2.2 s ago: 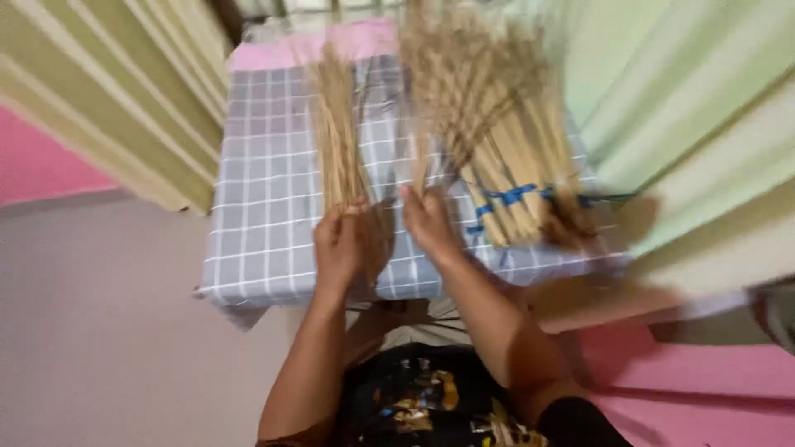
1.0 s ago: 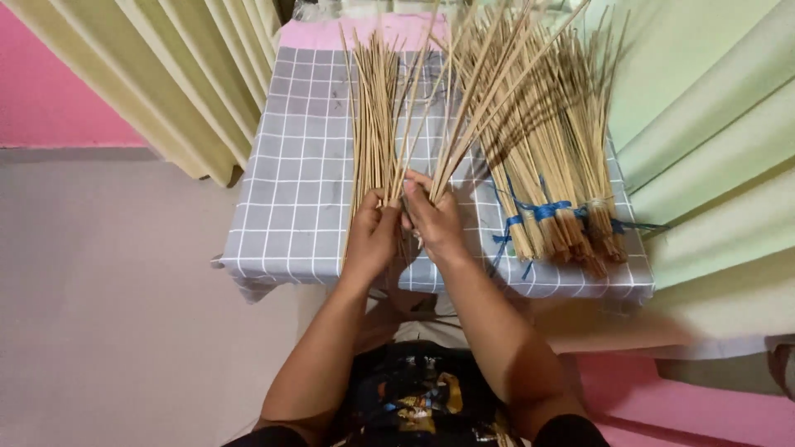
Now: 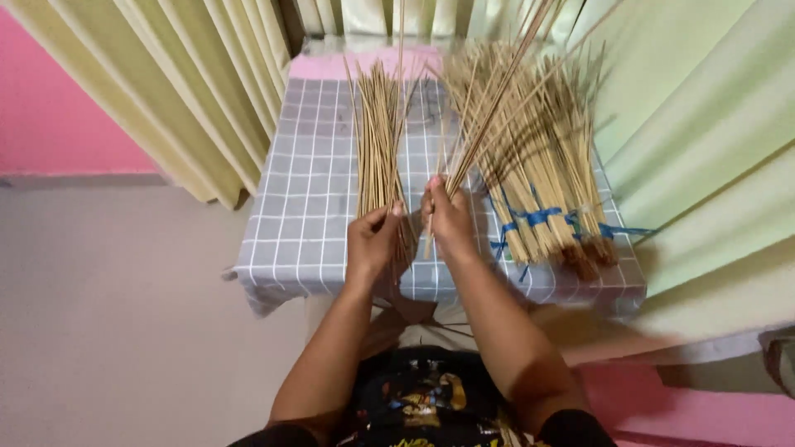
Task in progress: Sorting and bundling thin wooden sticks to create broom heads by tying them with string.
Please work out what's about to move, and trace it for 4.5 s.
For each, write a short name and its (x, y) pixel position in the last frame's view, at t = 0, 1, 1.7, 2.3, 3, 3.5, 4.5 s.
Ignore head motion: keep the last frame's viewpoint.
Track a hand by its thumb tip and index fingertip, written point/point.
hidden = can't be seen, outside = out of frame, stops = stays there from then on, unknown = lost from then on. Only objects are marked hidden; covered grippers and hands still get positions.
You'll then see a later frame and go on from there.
fanned bunch of thin wooden sticks: (491, 106) (484, 109) (478, 127) (480, 120) (473, 126) (486, 117) (512, 103)
a few thin wooden sticks: hidden hidden hidden (360, 161) (397, 139) (399, 141) hidden
left hand: (398, 211)/(399, 208) (430, 227)/(427, 218) (376, 219)/(367, 218) (357, 217)/(355, 219) (381, 202)/(390, 193) (389, 200)/(401, 198) (401, 214)/(399, 226)
right hand: (441, 179)/(427, 192) (440, 173)/(423, 188) (440, 189)/(435, 203) (447, 185)/(434, 200) (431, 186)/(420, 195) (442, 171)/(428, 179) (449, 158)/(442, 168)

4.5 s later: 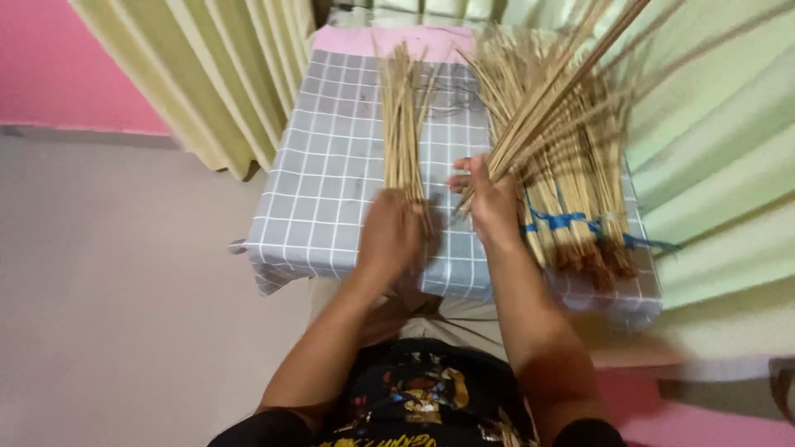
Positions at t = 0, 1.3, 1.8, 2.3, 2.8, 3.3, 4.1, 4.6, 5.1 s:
fanned bunch of thin wooden sticks: (553, 99) (507, 130) (519, 109) (554, 95) (551, 108) (538, 120) (549, 103) (534, 34) (588, 13)
a few thin wooden sticks: hidden (362, 143) (313, 119) (446, 120) hidden hidden hidden hidden hidden
left hand: (423, 206)/(419, 218) (343, 203)/(344, 207) (309, 186)/(320, 183) (428, 198)/(437, 198) (425, 204)/(432, 212) (419, 207)/(425, 196) (426, 223)/(419, 188) (482, 155)/(444, 101) (539, 159)/(527, 156)
right hand: (478, 152)/(469, 162) (464, 181)/(452, 193) (470, 175)/(454, 190) (459, 174)/(444, 181) (430, 180)/(435, 182) (440, 177)/(432, 181) (485, 143)/(471, 162) (454, 152)/(449, 176) (455, 183)/(455, 199)

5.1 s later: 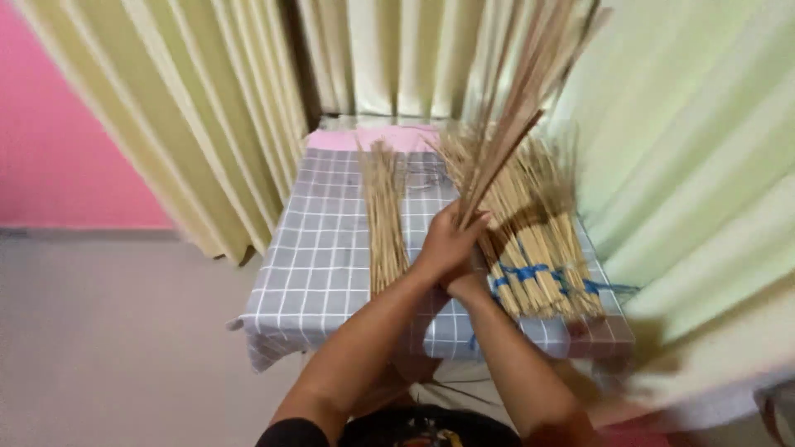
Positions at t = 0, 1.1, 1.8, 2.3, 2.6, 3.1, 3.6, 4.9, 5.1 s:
fanned bunch of thin wooden sticks: (512, 112) (458, 188) (462, 196) (463, 181) (462, 179) (462, 184) (460, 188) (458, 187) (472, 177)
small bunch of thin wooden sticks: hidden hidden (364, 201) (343, 172) (353, 161) (350, 149) (324, 135) (424, 204) (406, 199)
left hand: (493, 217)/(484, 216) (392, 252)/(368, 256) (351, 241)/(349, 242) (324, 223)/(318, 223) (329, 215)/(323, 200) (318, 200)/(325, 159) (299, 177)/(307, 155) (411, 260)/(417, 254) (402, 257)/(408, 257)
right hand: (431, 245)/(432, 259) (446, 243)/(440, 263) (447, 245)/(442, 263) (446, 245)/(442, 262) (446, 246)/(443, 264) (442, 247)/(442, 264) (442, 248)/(443, 265) (422, 232)/(416, 247) (430, 236)/(423, 243)

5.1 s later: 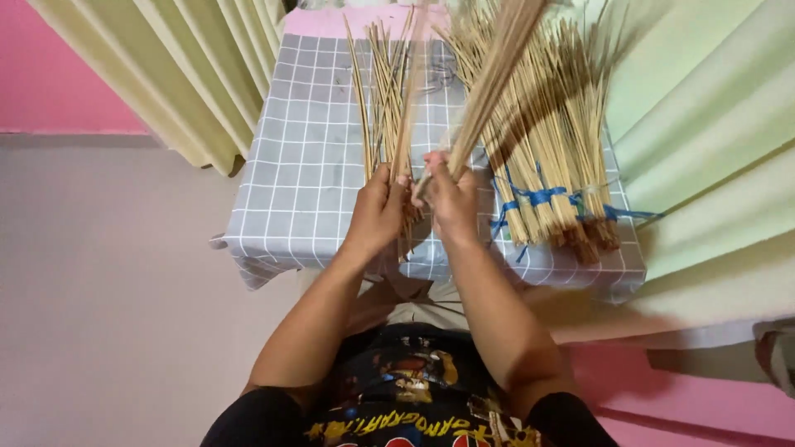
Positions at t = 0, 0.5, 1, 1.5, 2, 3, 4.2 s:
fanned bunch of thin wooden sticks: (494, 77) (499, 76) (486, 68) (480, 72) (498, 67) (428, 69) (499, 54)
small bunch of thin wooden sticks: (409, 106) (416, 107) (423, 119) (421, 114) hidden hidden hidden
left hand: (402, 178)/(409, 177) (407, 189)/(419, 180) (404, 196)/(422, 196) (407, 194)/(423, 191) (402, 196)/(414, 182) (443, 187)/(402, 135) (389, 188)/(363, 195)
right hand: (437, 154)/(427, 162) (422, 166)/(420, 167) (410, 171)/(414, 168) (411, 169)/(412, 167) (424, 166)/(418, 164) (418, 180)/(417, 181) (455, 171)/(453, 192)

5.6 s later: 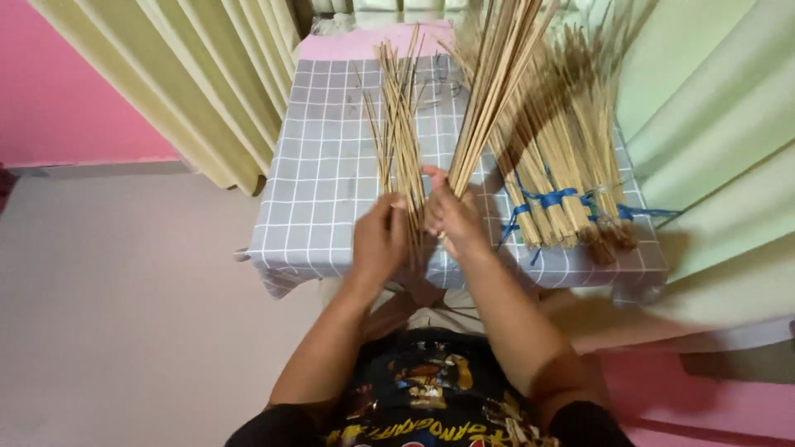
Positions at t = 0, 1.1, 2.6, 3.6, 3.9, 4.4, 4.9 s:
fanned bunch of thin wooden sticks: (491, 93) (540, 76) (484, 91) (502, 103) (500, 106) (491, 105) (406, 104)
left hand: (408, 207)/(409, 204) (450, 200)/(435, 160) (410, 159)/(394, 163) (364, 198)/(361, 195) (359, 217)/(357, 215) (382, 226)/(379, 226) (379, 218)/(382, 206)
right hand: (441, 172)/(421, 179) (449, 163)/(445, 177) (448, 182)/(461, 207) (456, 179)/(462, 202) (455, 178)/(462, 201) (453, 181)/(455, 202) (408, 181)/(405, 194)

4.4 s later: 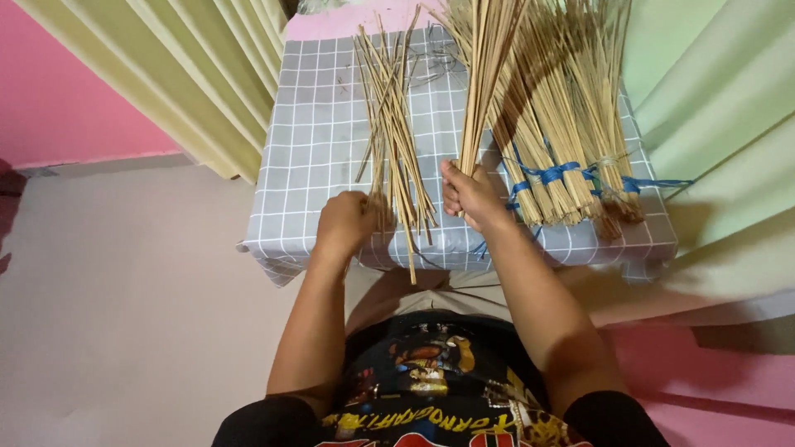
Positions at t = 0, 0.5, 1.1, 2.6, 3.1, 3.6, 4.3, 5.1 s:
fanned bunch of thin wooden sticks: (482, 77) (391, 82) (429, 78) (445, 59) (460, 54) (495, 45) (491, 44) (482, 49)
pair of thin wooden sticks: hidden (368, 171) (376, 228) (332, 101) (393, 111) hidden hidden hidden
single darker thin wooden stick: (375, 124) (375, 124) (375, 124) (375, 124) (375, 124) (375, 124) (375, 124) (361, 103)
left hand: (374, 211)/(372, 211) (370, 203)/(374, 190) (371, 261)/(385, 253) (345, 174)/(350, 163) (409, 174)/(406, 160) (408, 179)/(404, 171) (395, 180)/(401, 169) (321, 165)/(320, 168)
right hand: (445, 161)/(448, 183) (397, 164)/(396, 177) (408, 155)/(402, 163) (443, 158)/(443, 162) (417, 170)/(417, 172) (430, 154)/(428, 156) (426, 152)/(416, 159) (448, 156)/(445, 169)

